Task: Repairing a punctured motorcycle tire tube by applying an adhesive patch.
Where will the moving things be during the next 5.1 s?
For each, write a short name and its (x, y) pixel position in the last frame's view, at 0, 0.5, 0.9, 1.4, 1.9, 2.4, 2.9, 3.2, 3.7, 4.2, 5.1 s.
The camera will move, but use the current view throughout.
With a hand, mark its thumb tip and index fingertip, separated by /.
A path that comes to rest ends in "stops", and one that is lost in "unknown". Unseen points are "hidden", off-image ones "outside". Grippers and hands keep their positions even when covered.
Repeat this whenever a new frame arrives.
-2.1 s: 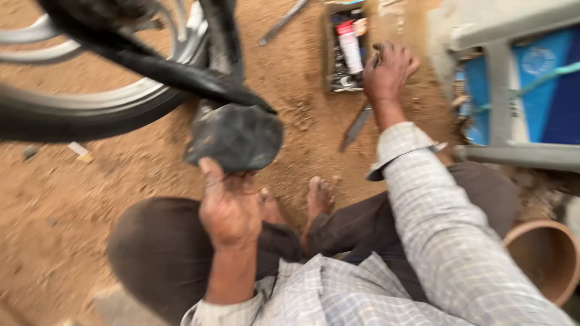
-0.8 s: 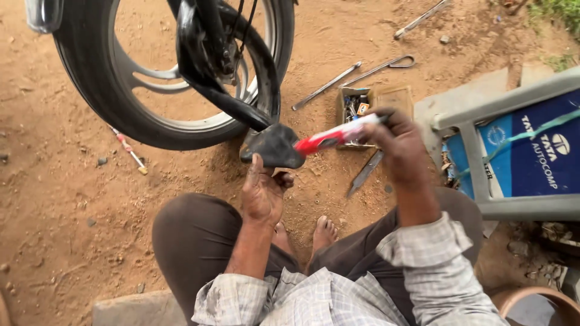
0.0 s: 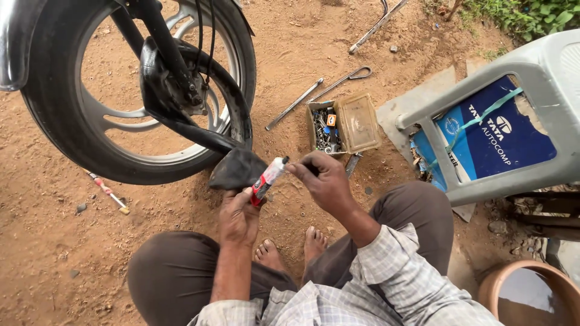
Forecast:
black rubber inner tube: (238, 162) (236, 160) (234, 161) (232, 161) (228, 161) stops
red and white glue tube: (267, 180) (267, 184) (260, 189) (261, 193) (262, 191) (265, 203) (264, 145) (254, 147) (251, 145) (252, 142) (258, 144)
small black glue cap: (285, 160) hidden hidden hidden (285, 177) hidden hidden hidden hidden hidden hidden
left hand: (249, 190)/(242, 177) (247, 190)/(242, 178) (242, 191)/(239, 179) (242, 193)/(238, 180) (240, 193)/(235, 182) (243, 194)/(241, 180) (214, 181)/(230, 174) stops
right hand: (290, 167)/(297, 171) (284, 168)/(297, 169) (283, 187)/(280, 177) (280, 184)/(292, 180) (287, 187)/(285, 174) (264, 178)/(262, 196) (273, 141)/(273, 151) (259, 143)/(264, 148) (253, 147)/(261, 145) (250, 145)/(260, 146) (256, 147)/(263, 151)

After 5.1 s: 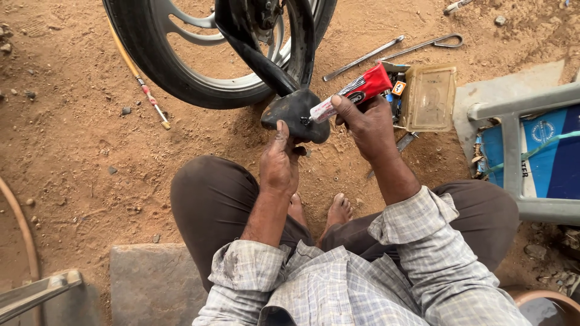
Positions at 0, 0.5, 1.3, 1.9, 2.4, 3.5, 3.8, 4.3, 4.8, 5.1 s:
black rubber inner tube: (295, 107) (296, 105) (295, 98) (293, 100) (287, 98) (295, 106) (297, 106) (285, 117) (270, 119) (278, 116)
red and white glue tube: (350, 94) (359, 104) (297, 151) (294, 152) (292, 152) (300, 153) (301, 155) (362, 125) (391, 124) (392, 144)
small black glue cap: hidden hidden hidden (338, 147) (290, 148) (304, 151) (307, 152) (340, 155) (370, 158) (349, 151)
left hand: (279, 124)/(295, 123) (293, 133)/(298, 137) (312, 143)/(305, 130) (310, 147)/(304, 130) (316, 152)/(306, 134) (322, 157)/(317, 132) (320, 154)/(315, 132) (247, 137)/(273, 124) (259, 131)/(271, 125) (258, 127)/(270, 123)
right hand: (335, 99)/(338, 106) (384, 94)/(358, 104) (327, 184)/(320, 186) (352, 139)/(340, 137) (297, 153)/(280, 135) (302, 157)/(313, 153) (292, 165)/(315, 148) (416, 114)/(400, 107) (387, 151)/(374, 131) (368, 154)/(370, 138)

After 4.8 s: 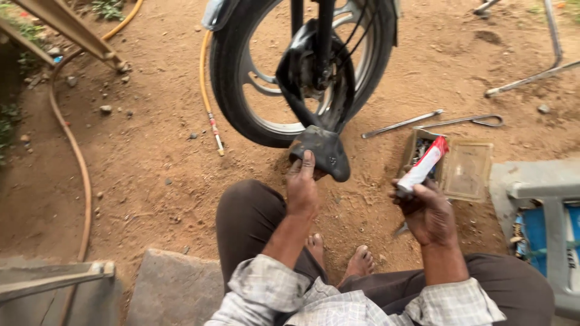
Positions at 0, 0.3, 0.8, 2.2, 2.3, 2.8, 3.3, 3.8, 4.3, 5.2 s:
black rubber inner tube: (318, 145) (325, 144) (335, 148) (337, 137) stops
red and white glue tube: (423, 166) (423, 184) (414, 161) (385, 157) (382, 161) (381, 161) (379, 160) (386, 158) (389, 161) (379, 170)
small black glue cap: (401, 193) (382, 184) (370, 155) hidden hidden hidden hidden hidden hidden hidden
left hand: (307, 153)/(317, 150) (307, 149)/(317, 149) (319, 153)/(330, 157) (335, 158)/(342, 159) (335, 157)/(343, 157) (336, 158)/(345, 155) (336, 158)/(345, 154) (332, 155)/(341, 154) (328, 154)/(337, 151) (326, 154)/(335, 153)
right hand: (417, 188)/(408, 171) (399, 188)/(403, 176) (403, 161)/(394, 149) (362, 162)/(367, 149) (360, 169)/(368, 154) (359, 168)/(364, 155) (358, 166)/(363, 152) (365, 163)/(371, 150) (369, 165)/(375, 152) (357, 174)/(362, 158)

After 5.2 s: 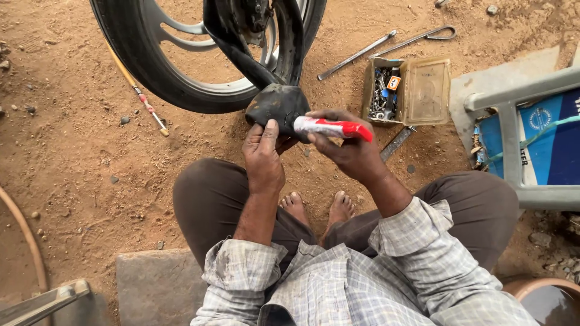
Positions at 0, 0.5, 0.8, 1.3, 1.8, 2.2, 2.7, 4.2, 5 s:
red and white glue tube: (333, 129) (337, 126) (333, 124) (327, 125) (328, 118) (333, 119) (331, 126) (341, 115) (335, 118)
right hand: (310, 139)/(311, 119) (317, 137)/(319, 118) (314, 135)/(315, 117) (306, 136)/(309, 115) (306, 131)/(307, 112) (312, 135)/(314, 114) (310, 139)/(313, 121) (320, 120)/(324, 111) (312, 126)/(316, 114)

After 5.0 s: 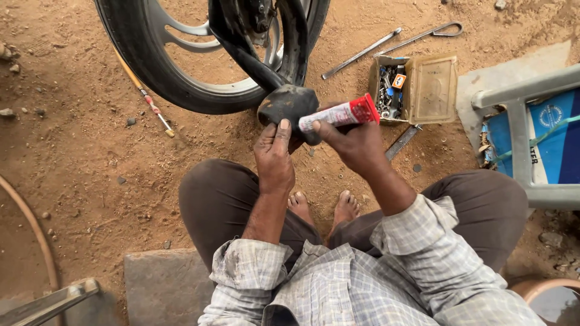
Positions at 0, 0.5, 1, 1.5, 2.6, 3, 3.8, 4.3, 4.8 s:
black rubber inner tube: (288, 101) (287, 103) (289, 104) (292, 107) (293, 106) (291, 105) (304, 99) (309, 87) (306, 85)
red and white glue tube: (339, 115) (329, 112) (339, 107) (358, 97) (356, 106) (344, 114) (436, 63) (396, 82) (386, 88)
left hand: (283, 122)/(294, 118) (286, 123)/(296, 116) (283, 124)/(291, 119) (282, 121)/(288, 115) (281, 121)/(291, 117) (278, 120)/(288, 116) (283, 115)/(289, 111) (283, 105)/(291, 103) (280, 104)/(289, 99)
right hand: (316, 124)/(320, 111) (306, 130)/(311, 120) (312, 122)/(321, 121) (331, 107)/(333, 105) (327, 116)/(332, 111) (322, 126)/(332, 121) (423, 72)/(426, 70) (388, 94)/(396, 100) (388, 67)/(389, 63)

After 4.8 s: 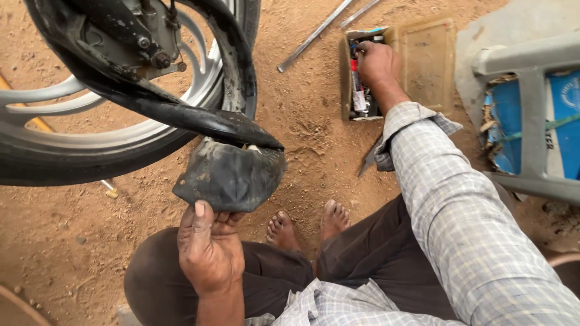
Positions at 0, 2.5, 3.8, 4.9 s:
black rubber inner tube: (231, 161) (192, 262) (210, 257) (258, 229)
round blue tire patch: hidden hidden (280, 210) (263, 211)
left hand: (197, 207)/(208, 195) (189, 277)/(207, 261) (204, 295)/(210, 266) (228, 286)/(244, 255)
right hand: (357, 52)/(357, 46) (481, 138)/(477, 132) (293, 211)/(284, 206) (272, 209)/(265, 200)

